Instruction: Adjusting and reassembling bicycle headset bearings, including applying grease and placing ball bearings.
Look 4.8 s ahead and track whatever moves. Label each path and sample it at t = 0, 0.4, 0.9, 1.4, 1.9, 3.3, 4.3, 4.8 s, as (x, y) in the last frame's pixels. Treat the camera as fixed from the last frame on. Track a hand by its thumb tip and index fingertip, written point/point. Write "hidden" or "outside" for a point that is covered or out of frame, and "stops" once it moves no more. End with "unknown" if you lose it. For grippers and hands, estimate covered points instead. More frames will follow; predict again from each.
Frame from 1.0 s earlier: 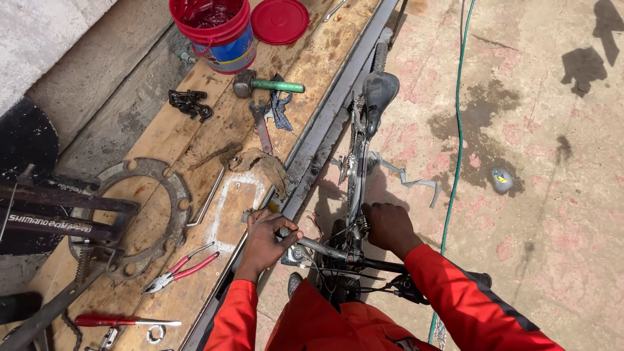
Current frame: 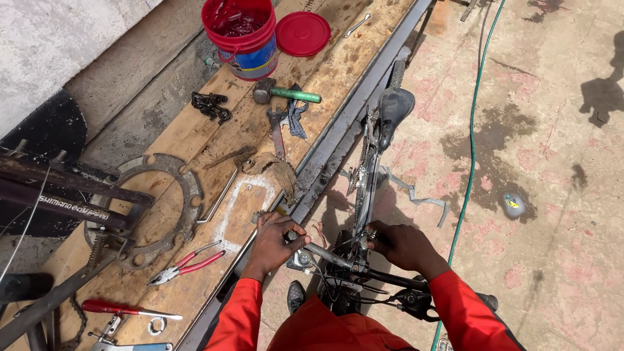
gray bicycle with white fork: (364, 210) (364, 211) (367, 209) (369, 212) (366, 211) (368, 207) (388, 220) (383, 248)
folding hex key multi-tool: (371, 234) (370, 239) (371, 235) (374, 234) (375, 238) (517, 274) (492, 292) (480, 306)
left hand: (309, 240)/(302, 238) (309, 239)/(303, 237) (290, 221)/(284, 220) (285, 225)/(279, 231) (286, 228)/(279, 231) (339, 247)/(322, 245) (356, 257)/(339, 256) outside
right hand: (369, 242)/(370, 230) (368, 238)/(371, 233) (367, 237)/(372, 239) (366, 238)/(371, 238) (369, 248)/(364, 239) (508, 274)/(505, 264) (474, 299)/(484, 294) (469, 317)/(468, 312)

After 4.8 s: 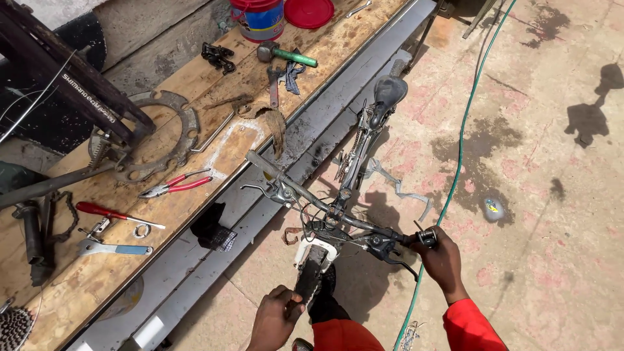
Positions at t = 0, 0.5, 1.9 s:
gray bicycle with white fork: (349, 185) (333, 190) (340, 179)
folding hex key multi-tool: (426, 237) (401, 235) (422, 229)
left hand: (301, 305)/(299, 302) outside/(281, 349) (280, 302)/(280, 303)
right hand: (416, 247)/(416, 242) (391, 243)/(401, 239) (409, 237)/(418, 232)

